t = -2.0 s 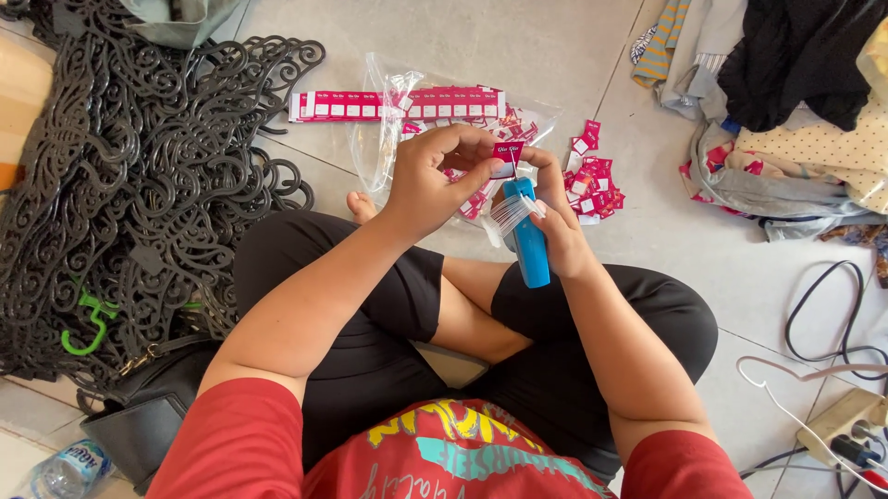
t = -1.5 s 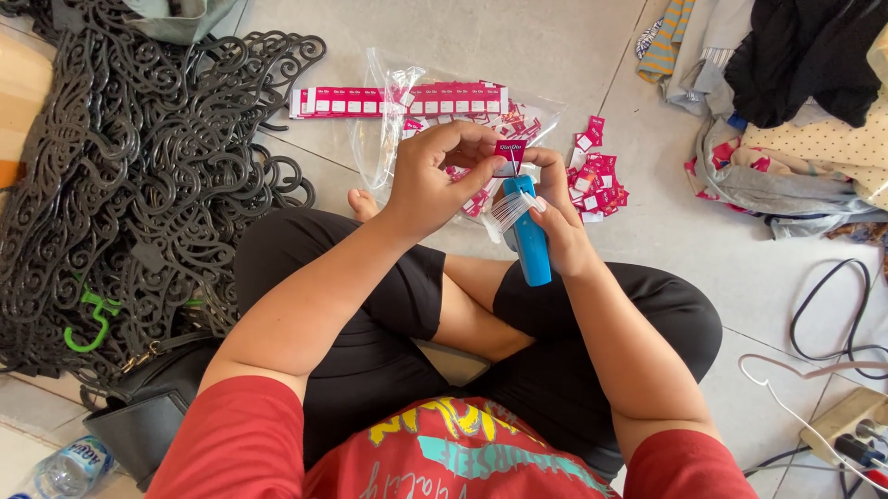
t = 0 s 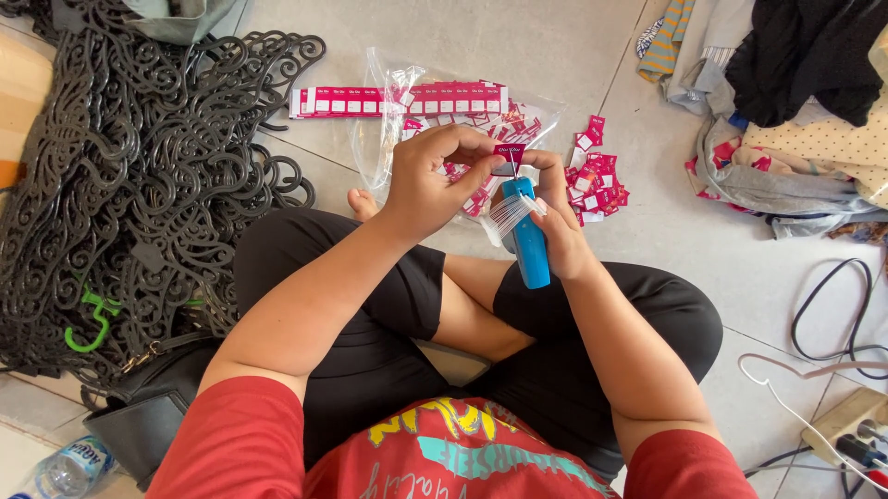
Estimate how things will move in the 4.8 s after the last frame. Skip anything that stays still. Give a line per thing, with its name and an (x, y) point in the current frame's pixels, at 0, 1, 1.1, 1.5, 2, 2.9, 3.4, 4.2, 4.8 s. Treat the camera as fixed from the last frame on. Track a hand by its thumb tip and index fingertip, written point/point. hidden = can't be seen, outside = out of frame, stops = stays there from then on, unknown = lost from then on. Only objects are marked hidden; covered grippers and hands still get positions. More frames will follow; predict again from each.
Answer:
blue tagging gun: (529, 237) (525, 238) (526, 238) (525, 238) (525, 239) (526, 238) (526, 240) (529, 248) (536, 254)
left hand: (499, 159)/(494, 149) (498, 155)/(498, 152) (497, 155)/(498, 149) (496, 157)/(494, 151) (493, 156)/(495, 157) (496, 159)/(497, 158) (495, 154)/(494, 156) (490, 160)/(498, 160) (484, 165)/(495, 167)
right hand: (533, 210)/(519, 158) (527, 215)/(516, 159) (527, 215)/(515, 160) (530, 213)/(516, 160) (529, 213)/(514, 162) (539, 202)/(516, 155) (535, 200)/(515, 154) (538, 196)/(499, 185) (531, 208)/(488, 186)

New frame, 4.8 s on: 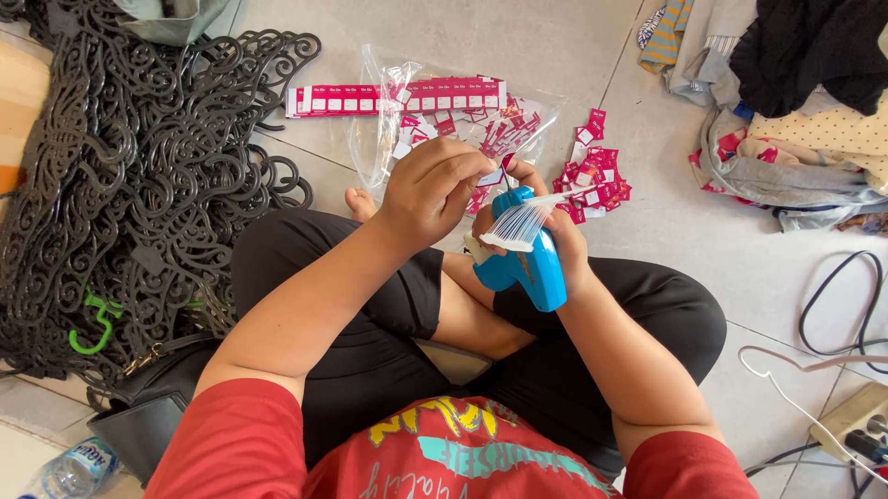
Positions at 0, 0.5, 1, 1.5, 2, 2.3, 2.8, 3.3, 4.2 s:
blue tagging gun: (533, 255) (540, 248) (528, 239) (544, 221) (531, 226) (532, 222) (561, 175) (572, 170) (558, 171)
small pink and white tag: (495, 171) (494, 169) (492, 194) (467, 122) (476, 132) (473, 136) hidden hidden hidden
left hand: (480, 164)/(491, 166) (479, 159)/(490, 163) (490, 169)/(498, 177) (454, 115)/(452, 110) (466, 114)/(468, 111) (462, 115)/(468, 117) (437, 83)/(450, 80) (411, 78)/(421, 70) (424, 155)/(425, 135)
right hand: (527, 208)/(484, 186) (537, 193)/(496, 158) (529, 206)/(520, 149) (569, 187)/(505, 155) (541, 189)/(491, 148) (549, 175)/(492, 143) (600, 128)/(558, 126) (621, 152)/(600, 152) (596, 142)/(557, 136)

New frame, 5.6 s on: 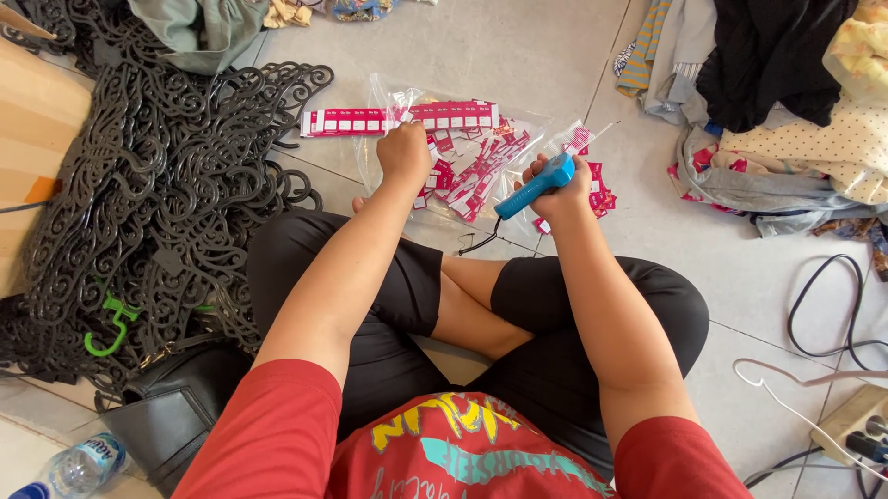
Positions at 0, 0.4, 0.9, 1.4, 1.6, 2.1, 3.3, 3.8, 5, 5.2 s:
blue tagging gun: (542, 183) (543, 185) (545, 184) (542, 184) (538, 186) (545, 179) (519, 208) stops
small pink and white tag: hidden hidden (450, 112) (447, 108) (448, 114) (453, 119) (494, 140) stops
left hand: (413, 142)/(418, 140) (416, 140)/(418, 136) (443, 117)/(444, 108) (444, 116)/(451, 100) (444, 115)/(452, 104) (450, 122)/(460, 107) (490, 149)/(485, 132) (491, 150)/(482, 142) (495, 152)/(482, 145) (497, 155)/(484, 143)
right hand: (577, 155)/(543, 151) (577, 157)/(543, 153) (587, 158)/(545, 152) (570, 142)/(539, 151) (562, 145)/(530, 151) (580, 139)/(546, 138) (527, 173)/(508, 141) stops

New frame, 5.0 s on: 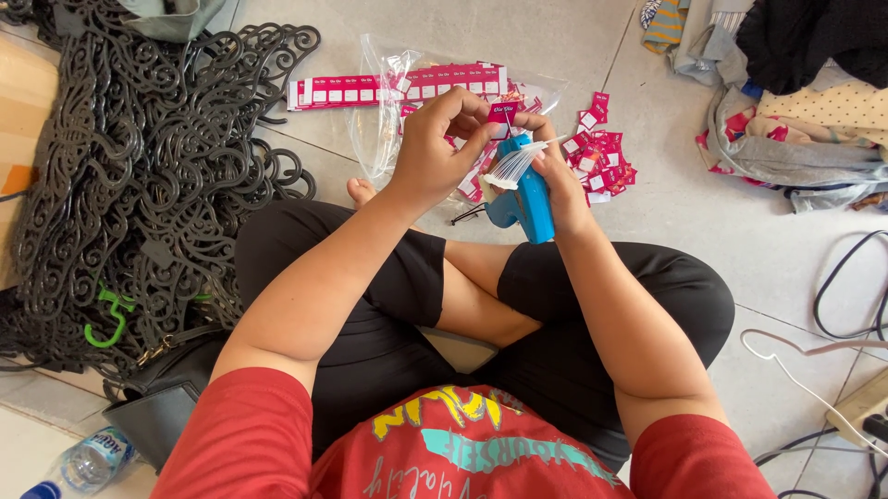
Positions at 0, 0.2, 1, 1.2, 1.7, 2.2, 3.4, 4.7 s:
left hand: (503, 130)/(488, 123) (505, 134)/(490, 120) (493, 119)/(489, 111) (493, 122)/(490, 106) (491, 123)/(487, 116) (492, 122)/(487, 116) (481, 122)/(486, 114) (482, 121)/(496, 119)

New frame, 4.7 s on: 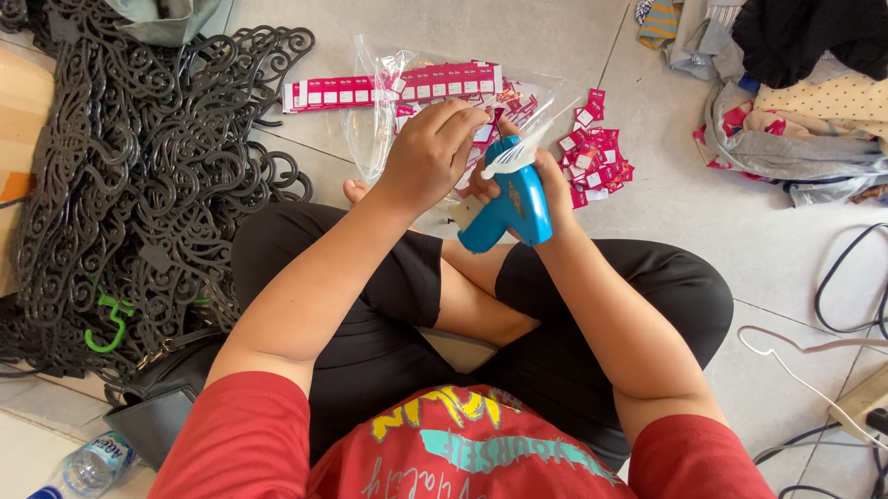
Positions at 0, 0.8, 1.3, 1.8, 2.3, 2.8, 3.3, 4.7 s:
blue tagging gun: (515, 201) (523, 180) (518, 181) (523, 178) (523, 177) (523, 176) (520, 174) (583, 154)
small pink and white tag: (491, 121) (454, 88) (469, 102) (468, 108) (467, 108) (467, 110) (462, 105) hidden
left hand: (476, 120)/(489, 118) (441, 85)/(440, 82) (459, 102)/(459, 99) (452, 93)/(462, 95) (452, 90)/(463, 97) (449, 91)/(461, 96) (446, 86)/(458, 93) (437, 115)/(437, 105)
right hand: (547, 153)/(505, 110) (537, 137)/(483, 126) (531, 137)/(482, 115) (534, 130)/(482, 116) (544, 130)/(490, 115) (543, 126)/(492, 119) (534, 123)/(478, 114) (638, 136)/(615, 135)

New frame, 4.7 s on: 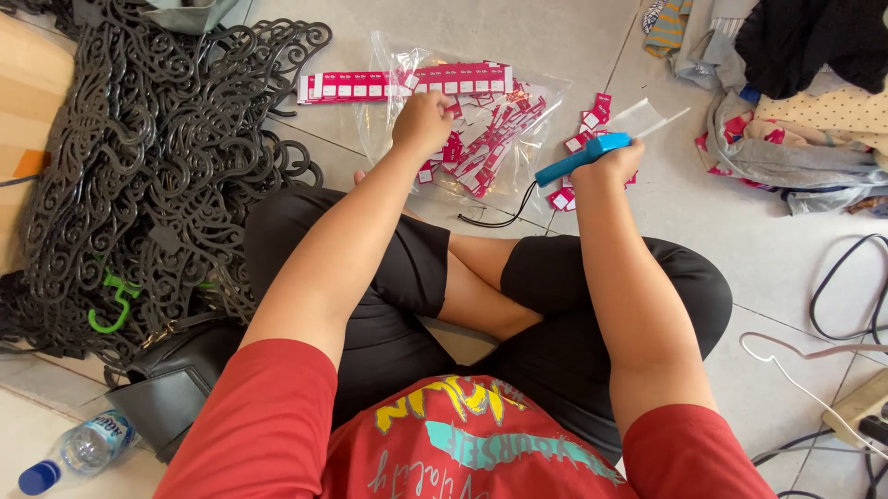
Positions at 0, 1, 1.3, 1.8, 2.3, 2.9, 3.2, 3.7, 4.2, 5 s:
blue tagging gun: (587, 157) (546, 158) (544, 158) (545, 157) (534, 158) (493, 148) (503, 144) (529, 153) (519, 170) (521, 172)
small pink and white tag: hidden hidden hidden (434, 78) (461, 106) (452, 76) (463, 71) (452, 62) (468, 59) (490, 92)
left hand: (447, 115)/(447, 106) (441, 130)/(442, 136) (441, 96)/(443, 77) (423, 66)/(416, 14) (472, 88)/(451, 22) (449, 51)/(447, 38) (459, 76)/(453, 72) (448, 66)/(447, 54) (461, 54)/(460, 56) (482, 94)/(481, 86)
right hand: (640, 140)/(618, 138) (579, 119)/(548, 119) (581, 119)/(542, 120) (581, 116)/(539, 116) (570, 100)/(508, 105) (517, 91)/(467, 97) (529, 87)/(475, 88) (557, 88)/(523, 116) (537, 107)/(512, 134) (546, 130)/(514, 92)

